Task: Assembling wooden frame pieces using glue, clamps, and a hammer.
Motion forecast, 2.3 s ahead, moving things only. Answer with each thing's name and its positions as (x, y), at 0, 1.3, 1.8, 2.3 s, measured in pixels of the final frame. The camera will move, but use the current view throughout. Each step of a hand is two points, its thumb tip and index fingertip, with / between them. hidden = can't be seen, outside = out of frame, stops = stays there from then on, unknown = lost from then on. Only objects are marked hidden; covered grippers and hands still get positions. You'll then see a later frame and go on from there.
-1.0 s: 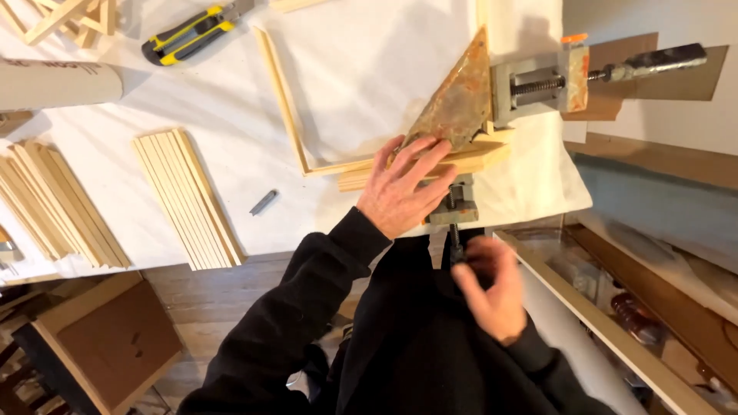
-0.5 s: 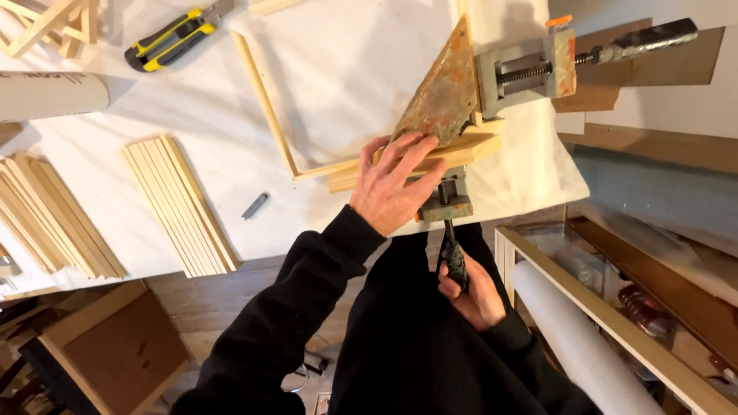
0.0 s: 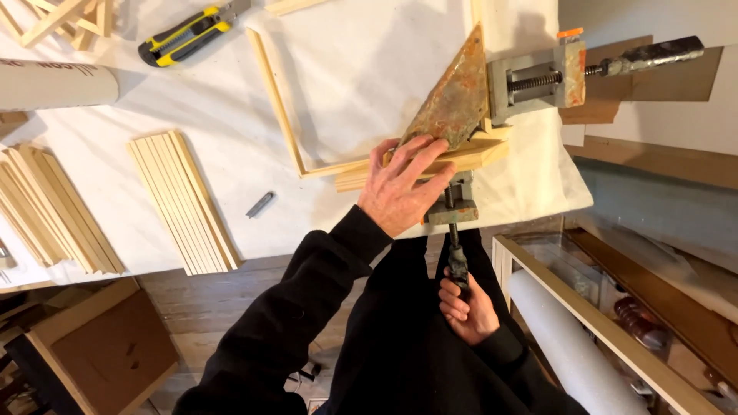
left hand: (433, 183)/(448, 167) (440, 185)/(452, 165) (443, 184)/(456, 167) (480, 189)/(488, 151)
right hand: (468, 266)/(449, 270) (480, 270)/(450, 273) (480, 265)/(451, 265) (562, 72)/(557, 56)

